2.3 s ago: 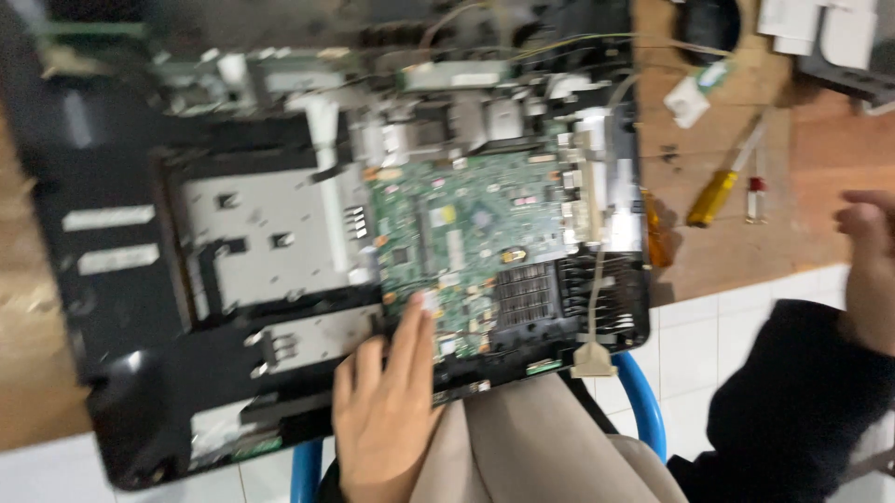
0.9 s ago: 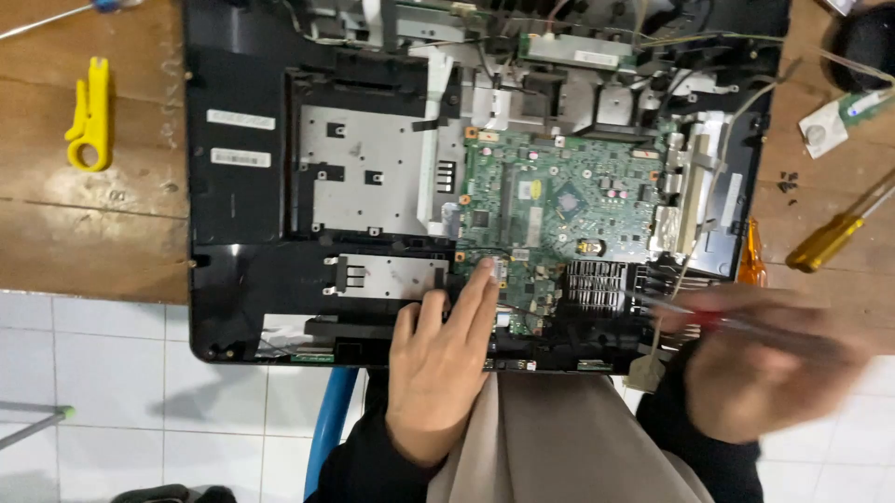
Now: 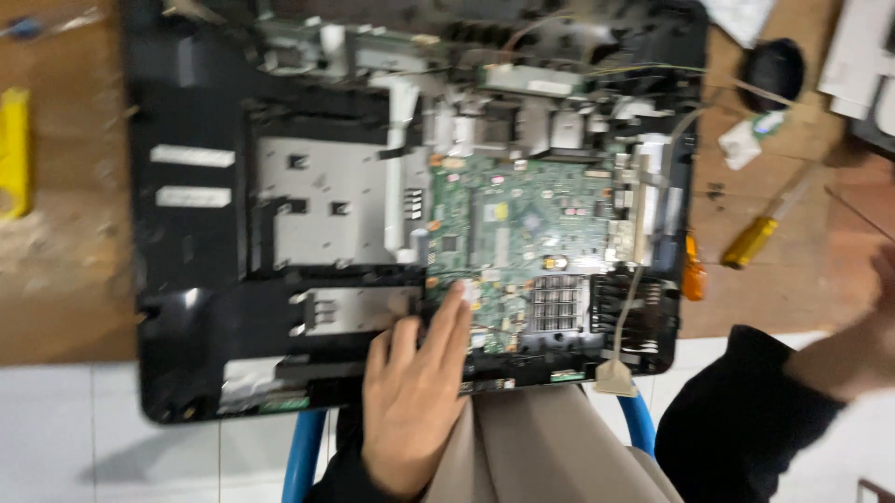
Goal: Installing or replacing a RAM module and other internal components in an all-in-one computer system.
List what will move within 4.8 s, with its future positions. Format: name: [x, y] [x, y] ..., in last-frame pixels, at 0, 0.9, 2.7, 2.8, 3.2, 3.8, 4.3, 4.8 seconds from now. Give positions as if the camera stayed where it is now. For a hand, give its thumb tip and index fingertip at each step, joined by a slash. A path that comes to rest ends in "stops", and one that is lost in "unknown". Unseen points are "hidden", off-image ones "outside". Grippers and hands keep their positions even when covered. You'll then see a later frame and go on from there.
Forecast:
small screwdriver with clear and red handle: [875, 229] [771, 254] stops
long orange-handled screwdriver: [691, 249] [701, 236] [842, 220] [819, 227] [745, 231] [875, 280] [778, 372] [671, 380]
left hand: [439, 348]/[462, 305] [448, 391]/[462, 302] unknown
right hand: [884, 261]/[882, 253] [681, 272]/[699, 263] [787, 270]/[778, 262] [762, 282]/[767, 269] [695, 280]/[713, 266] [820, 348]/[832, 345] [860, 420]/[803, 334] [797, 370]/[722, 311]

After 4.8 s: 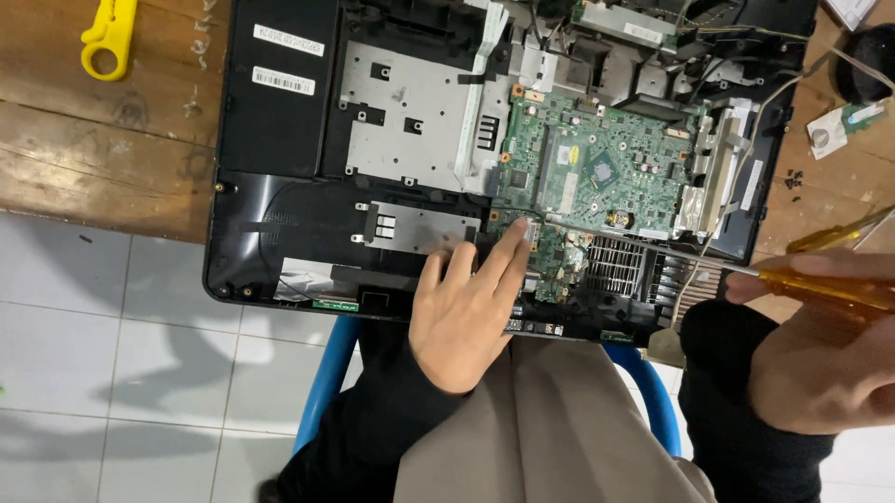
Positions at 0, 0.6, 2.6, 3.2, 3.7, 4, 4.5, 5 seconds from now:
long orange-handled screwdriver: [776, 278] [777, 274] [869, 326] [862, 331] [863, 337] [863, 341] [855, 327] [823, 299]
left hand: [503, 327]/[526, 240] [493, 305]/[525, 238] [582, 255]/[584, 252] [580, 260]/[582, 256] [579, 255]/[577, 258] [567, 243]/[576, 256] [559, 275]/[532, 244] [569, 301]/[525, 248]
right hand: outside/[809, 261] outside/[811, 257] [785, 390]/[873, 336] [767, 354]/[852, 349] unknown

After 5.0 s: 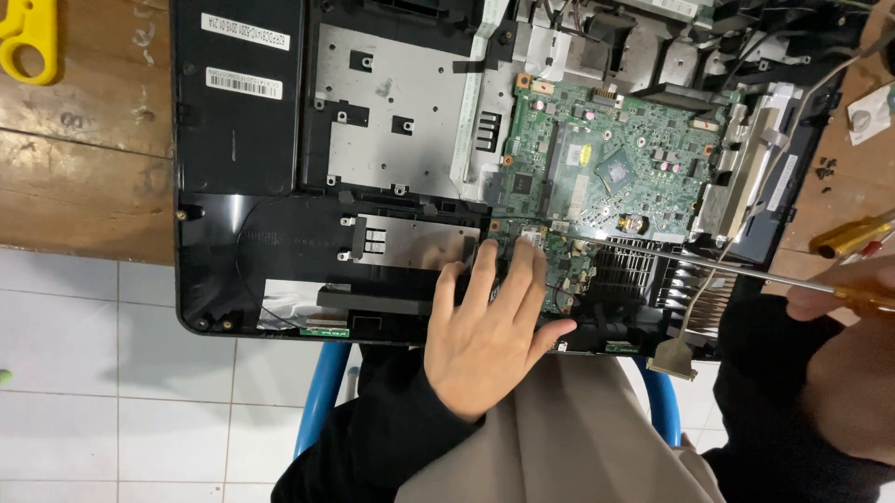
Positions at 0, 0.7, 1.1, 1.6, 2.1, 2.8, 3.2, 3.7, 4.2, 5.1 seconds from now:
long orange-handled screwdriver: [847, 293] [819, 302] [756, 320] [763, 352] [733, 350] [726, 357] [718, 367] [707, 337] [707, 377] [706, 364]
left hand: [580, 318]/[532, 256] [578, 313]/[535, 252] [597, 380]/[537, 255] [525, 351]/[540, 254] stops
right hand: [803, 293]/[865, 301] [812, 300]/[781, 314] [816, 408]/[822, 301] outside [800, 472]/outside [778, 499]/outside [787, 475]/outside [841, 440]/outside outside outside/[854, 486]

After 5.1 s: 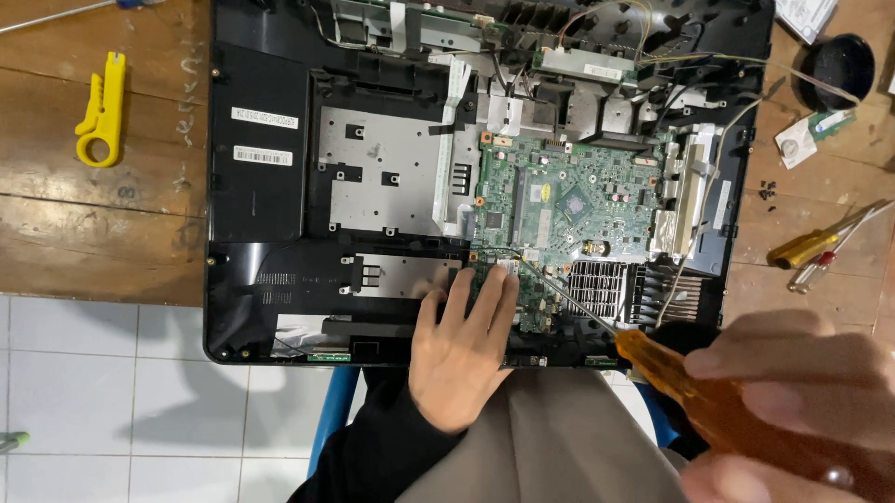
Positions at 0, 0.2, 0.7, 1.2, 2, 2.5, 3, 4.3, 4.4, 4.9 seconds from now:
long orange-handled screwdriver: [632, 345] [625, 347] [623, 340] [616, 328] [621, 336] [627, 339] [628, 345] [638, 335] [637, 339] [650, 335]
right hand: [699, 482]/[738, 425] [733, 496]/[696, 403] [671, 496]/[705, 453] [718, 471]/[722, 422] [726, 473]/[725, 458] [738, 479]/[753, 452] [726, 474]/[758, 463] [776, 469]/[783, 422] [778, 463]/[764, 395] [851, 421]/[766, 352]

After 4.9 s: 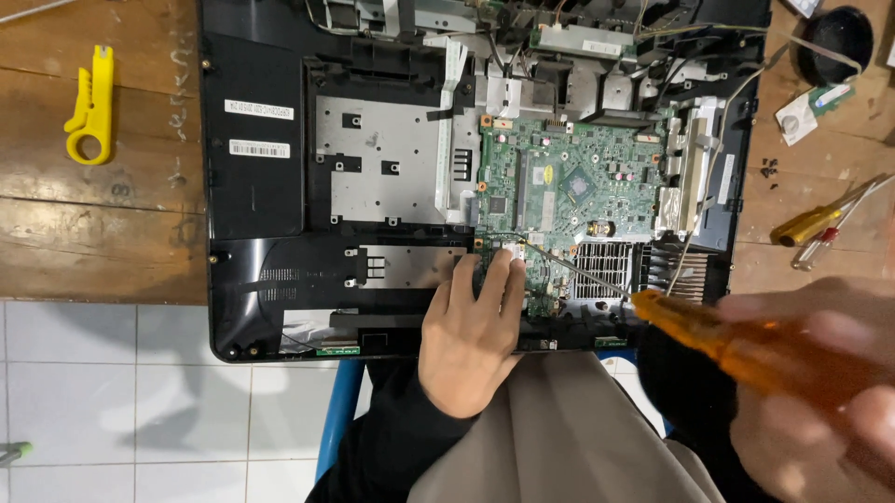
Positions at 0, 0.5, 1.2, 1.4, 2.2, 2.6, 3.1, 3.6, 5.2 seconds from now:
long orange-handled screwdriver: [652, 306] [652, 305] [659, 321] [667, 323] [670, 339] [662, 320] hidden hidden [825, 324]
left hand: [515, 351]/[516, 263] [515, 351]/[516, 264] [499, 305]/[515, 266] [493, 303]/[514, 265] [492, 299]/[512, 268] [495, 291]/[511, 265] [490, 294]/[512, 269] [604, 346]/[531, 246] [485, 291]/[506, 264]
right hand: [858, 377]/[769, 315] [760, 391]/[732, 318] [833, 360]/[764, 339] [813, 356]/[823, 378] [794, 419]/[709, 357] [799, 416]/[735, 354] unknown

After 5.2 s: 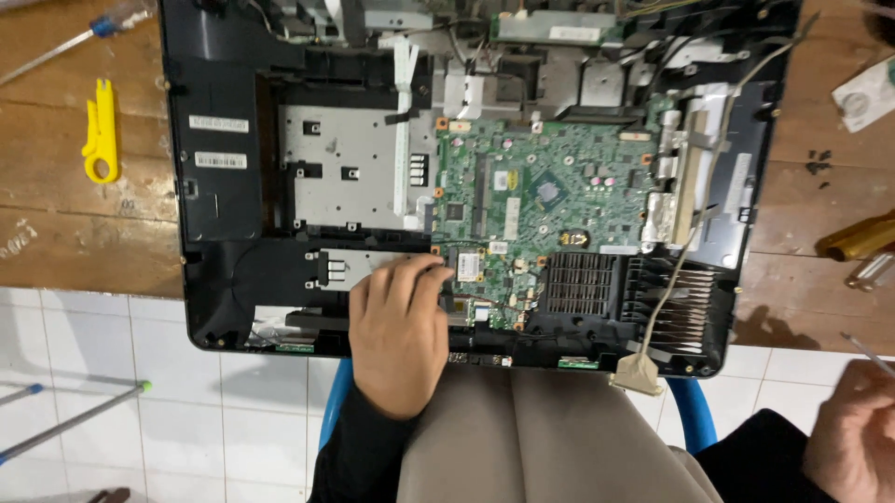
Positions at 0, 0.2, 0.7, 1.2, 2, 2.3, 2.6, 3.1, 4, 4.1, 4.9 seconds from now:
long orange-handled screwdriver: [874, 359] [886, 387] outside outside [890, 280] stops
left hand: [428, 299]/[447, 273] [446, 289]/[452, 260] [452, 285]/[450, 254] [454, 282]/[449, 259] [428, 304]/[437, 285] [442, 315]/[438, 288] [447, 320]/[438, 295] [448, 343]/[436, 302] [421, 306]/[435, 296] [421, 305]/[435, 296] [410, 306]/[425, 307]
right hand: outside outside outside [869, 335]/[892, 307] [506, 286]/[511, 275] [479, 272]/[490, 259] [484, 274]/[490, 273] [485, 286]/[481, 285] [468, 273]/[466, 276] [471, 274]/[468, 277] [461, 294]/[457, 274]

